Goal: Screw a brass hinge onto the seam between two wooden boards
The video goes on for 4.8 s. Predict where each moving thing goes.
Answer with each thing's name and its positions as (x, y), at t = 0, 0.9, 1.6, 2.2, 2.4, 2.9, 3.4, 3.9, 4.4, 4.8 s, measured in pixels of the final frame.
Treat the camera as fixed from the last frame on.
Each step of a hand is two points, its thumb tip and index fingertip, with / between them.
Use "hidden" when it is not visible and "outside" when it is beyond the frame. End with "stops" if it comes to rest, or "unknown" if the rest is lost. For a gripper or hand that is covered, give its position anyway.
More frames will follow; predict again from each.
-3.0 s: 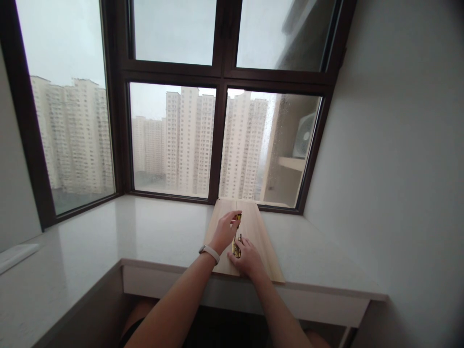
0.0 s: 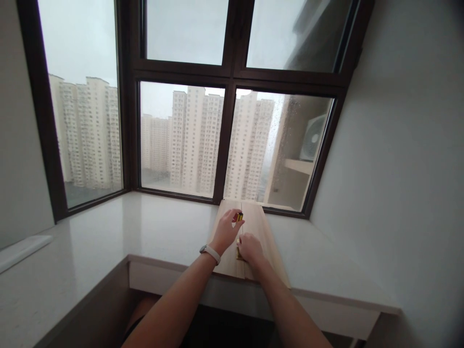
yellow and black screwdriver: (239, 219) (234, 220) (248, 223) (262, 235) (261, 236) (260, 235) stops
left hand: (242, 221)/(243, 213) (238, 222)/(237, 214) (248, 227)/(250, 217) (252, 268)/(248, 246) stops
right hand: (239, 241)/(240, 242) (248, 235)/(250, 238) (244, 222)/(246, 222) (264, 227)/(265, 230) (264, 227)/(265, 230) (260, 227)/(263, 229) stops

